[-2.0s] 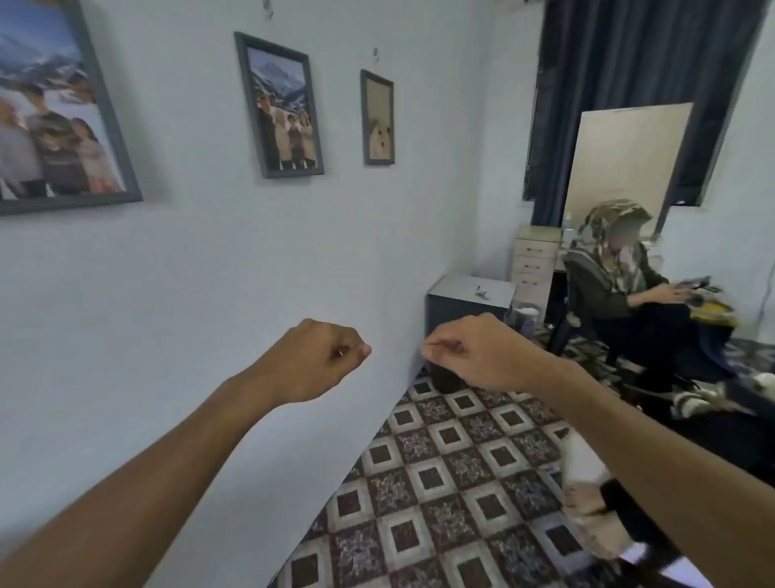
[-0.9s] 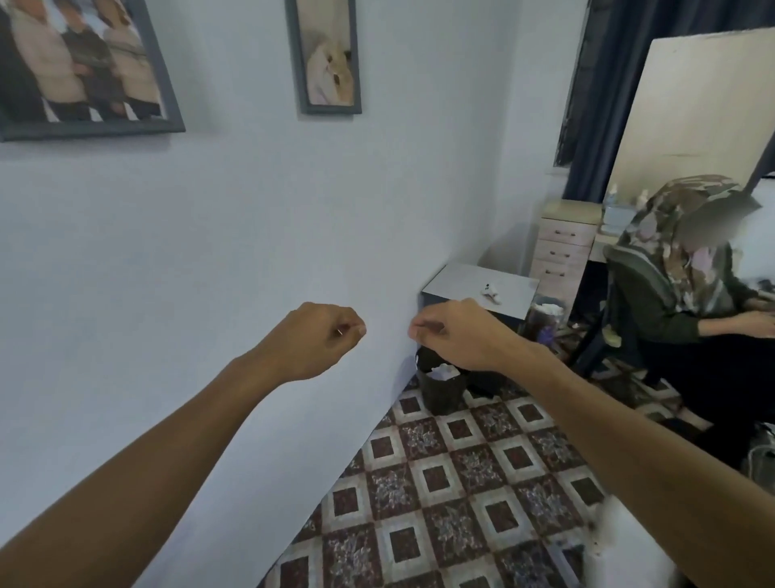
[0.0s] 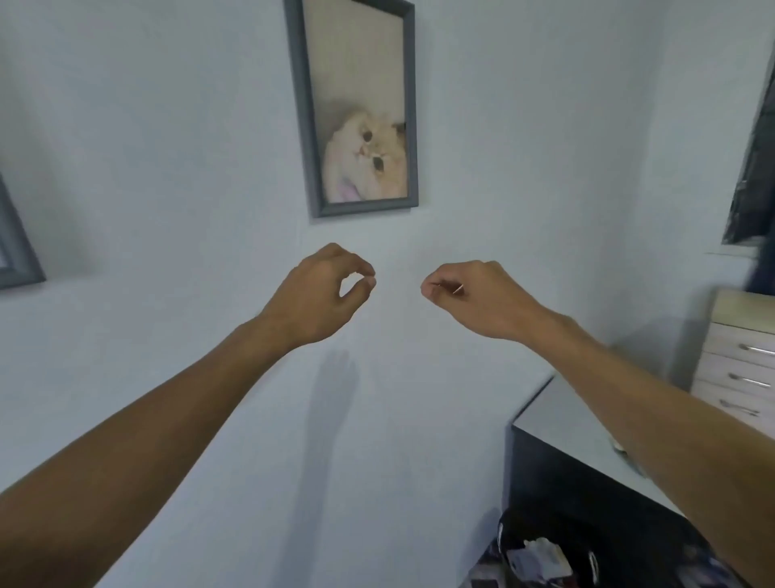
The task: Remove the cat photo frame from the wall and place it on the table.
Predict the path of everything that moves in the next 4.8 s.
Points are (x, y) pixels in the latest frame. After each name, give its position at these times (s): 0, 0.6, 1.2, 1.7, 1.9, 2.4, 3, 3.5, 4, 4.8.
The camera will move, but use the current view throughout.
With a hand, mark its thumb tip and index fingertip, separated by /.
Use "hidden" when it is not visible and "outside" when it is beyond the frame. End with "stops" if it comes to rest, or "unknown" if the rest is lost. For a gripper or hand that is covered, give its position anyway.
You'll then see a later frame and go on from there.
gray framed cat photo: (357, 103) (361, 104) (354, 106) (356, 69) (354, 87) (294, 198) outside hidden hidden hidden
left hand: (369, 278)/(374, 277) (343, 166)/(315, 132) (321, 128)/(293, 124) (313, 91)/(292, 85) (304, 101)/(287, 93) (236, 231)/(220, 235) outside unknown
right hand: (432, 288)/(424, 296) (419, 171)/(414, 157) (411, 144)/(407, 150) (417, 108)/(414, 107) (418, 102)/(414, 105) (362, 201)/(356, 204) (134, 526)/(133, 546) unknown

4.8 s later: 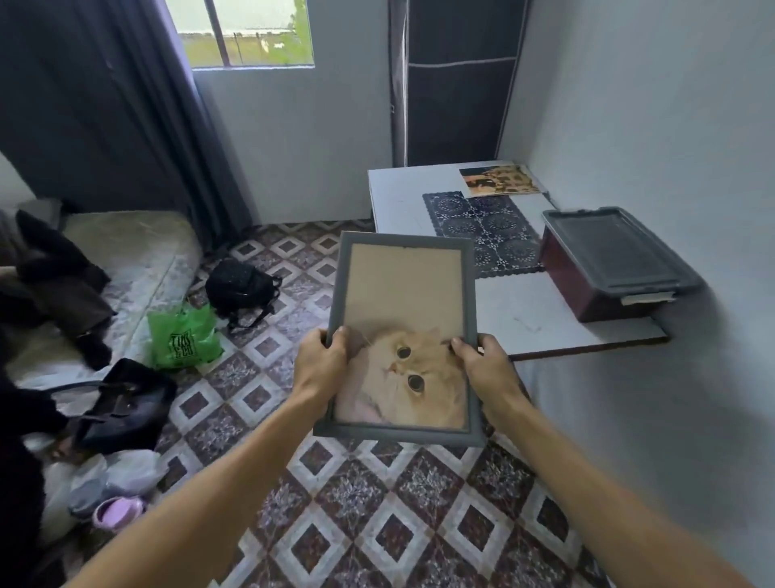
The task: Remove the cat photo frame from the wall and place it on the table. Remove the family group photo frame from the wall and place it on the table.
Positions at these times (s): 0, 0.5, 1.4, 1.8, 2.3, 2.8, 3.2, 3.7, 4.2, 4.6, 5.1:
gray framed cat photo: (403, 336) (401, 280) (444, 244) (456, 247) (459, 260) (461, 267) (462, 263) (468, 264) (468, 264) hidden hidden
left hand: (342, 324)/(344, 345) (352, 249)/(353, 262) (412, 192)/(405, 201) (430, 195)/(428, 199) (442, 205)/(440, 206) (448, 208)/(449, 208) (450, 206)/(453, 205) (469, 205)/(469, 213) (500, 221)/(501, 233) (561, 294)/(562, 308) (688, 545)/(645, 556)
right hand: (456, 337)/(458, 339) (436, 266)/(437, 271) (453, 223)/(453, 232) (461, 223)/(458, 234) (469, 233)/(461, 246) (469, 234)/(465, 252) (465, 237)/(461, 248) (465, 223)/(467, 233) (485, 246)/(488, 256) (529, 339)/(535, 359) outside

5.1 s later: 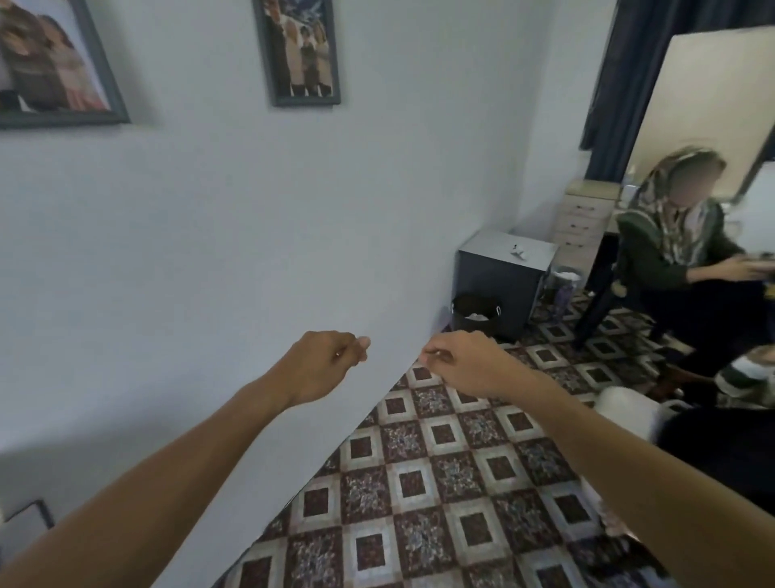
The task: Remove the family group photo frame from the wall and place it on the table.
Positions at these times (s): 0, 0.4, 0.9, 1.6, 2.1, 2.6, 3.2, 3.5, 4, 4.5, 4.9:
gray framed photo of family of four: (299, 42) (299, 42) (299, 42) (299, 42) (303, 26) (297, 26) outside (297, 28) (291, 112) (285, 224) (286, 335)
left hand: (363, 337)/(362, 365) (360, 270)/(359, 295) (358, 217)/(358, 225) (314, 115)/(311, 114) (299, 68)/(280, 38) (285, 43)/(260, 24) outside (276, 29)/(265, 24) (276, 117)/(263, 115) (279, 237)/(272, 242) (281, 361)/(284, 374)
right hand: (423, 354)/(421, 358) (412, 277)/(411, 286) (397, 215)/(393, 222) (354, 111)/(351, 117) (336, 68)/(334, 53) (329, 53)/(335, 41) (342, 16)/(344, 15) (337, 44)/(335, 43) (327, 113)/(324, 110) (310, 211)/(304, 212) (297, 308)/(286, 305)

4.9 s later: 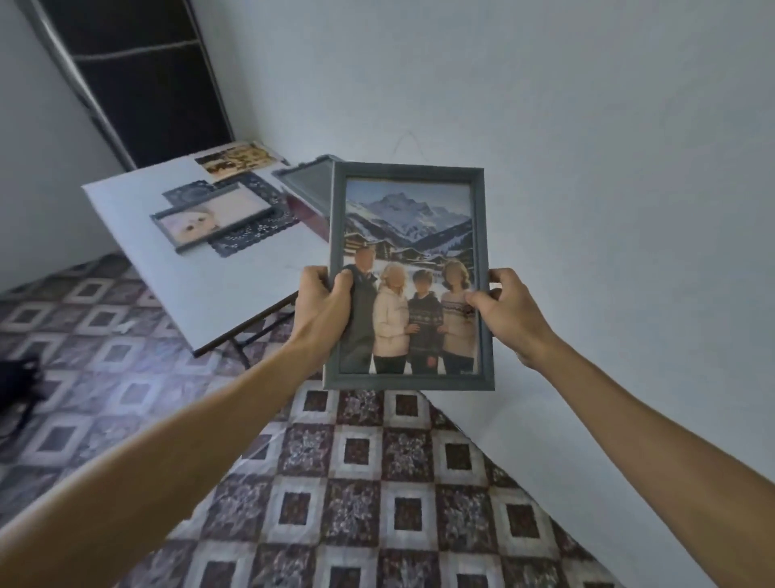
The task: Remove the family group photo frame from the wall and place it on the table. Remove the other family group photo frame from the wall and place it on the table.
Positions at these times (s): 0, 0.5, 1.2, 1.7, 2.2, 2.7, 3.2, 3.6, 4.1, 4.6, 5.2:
gray framed photo of family of four: (408, 276) (219, 318) (111, 296) (85, 260) (99, 226) (158, 202) (186, 199) (194, 207) (198, 214) (191, 210) (192, 210)
left hand: (345, 267)/(338, 276) (154, 320)/(151, 328) (51, 308)/(51, 319) (33, 265)/(32, 275) (59, 217)/(58, 225) (132, 187)/(132, 192) (170, 185)/(170, 189) (182, 193)/(179, 197) (183, 199)/(186, 200) (175, 198)/(180, 200) (175, 234)/(179, 242)
right hand: (467, 285)/(477, 275) (273, 311)/(284, 303) (164, 281)/(169, 277) (132, 254)/(140, 252) (133, 230)/(143, 229) (181, 205)/(190, 209) (202, 208)/(204, 215) (205, 219)/(200, 225) (208, 226)/(206, 231) (198, 227)/(200, 230) (177, 252)/(191, 262)

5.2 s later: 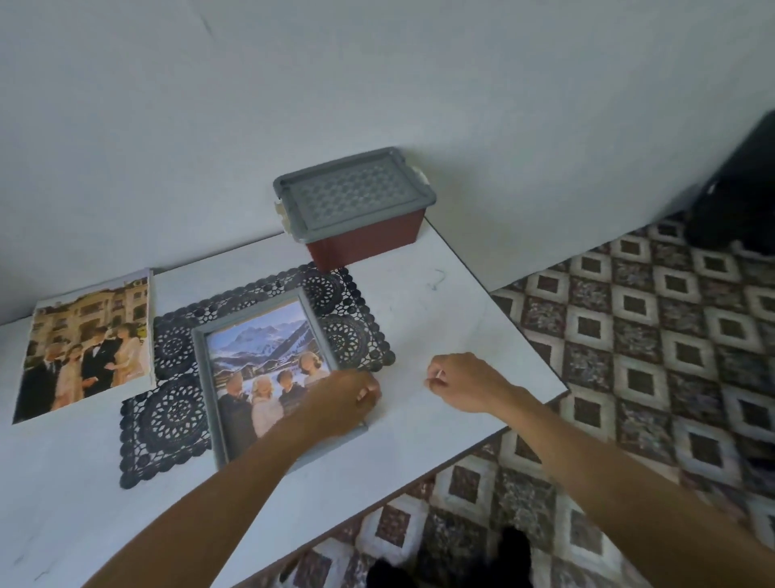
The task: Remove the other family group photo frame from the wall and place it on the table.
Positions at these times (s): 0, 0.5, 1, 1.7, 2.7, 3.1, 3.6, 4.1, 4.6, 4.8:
left hand: (371, 388)/(376, 391) (552, 344)/(543, 345) (641, 299)/(637, 305) (619, 156)/(613, 165) outside outside outside outside outside outside
right hand: (427, 378)/(429, 373) (600, 350)/(602, 358) (700, 307)/(690, 310) (670, 156)/(660, 164) outside outside outside outside outside outside

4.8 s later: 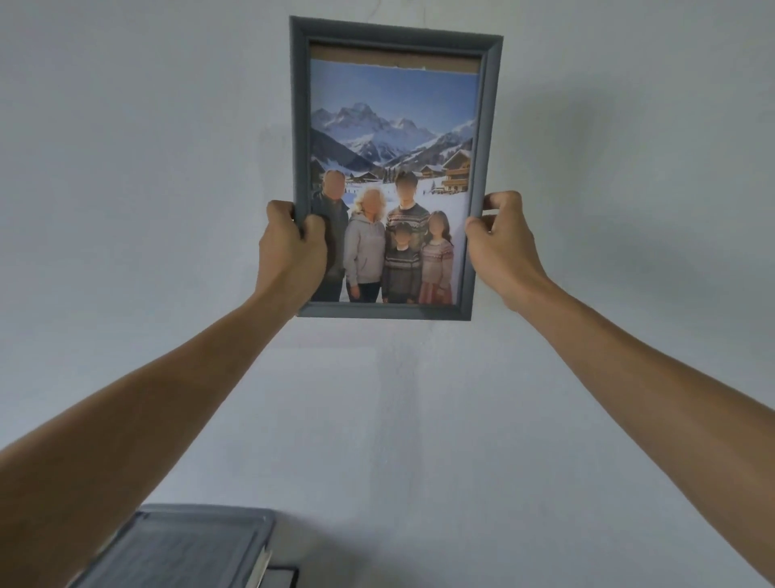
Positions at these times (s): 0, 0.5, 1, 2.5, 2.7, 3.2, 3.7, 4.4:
gray framed photo of family of five: (391, 175) (312, 349) outside outside outside outside outside outside
left hand: (307, 213)/(304, 214) (226, 368)/(222, 385) outside outside outside outside outside outside
right hand: (476, 216)/(481, 200) (398, 355)/(403, 331) (260, 582)/(259, 556) outside outside outside outside outside

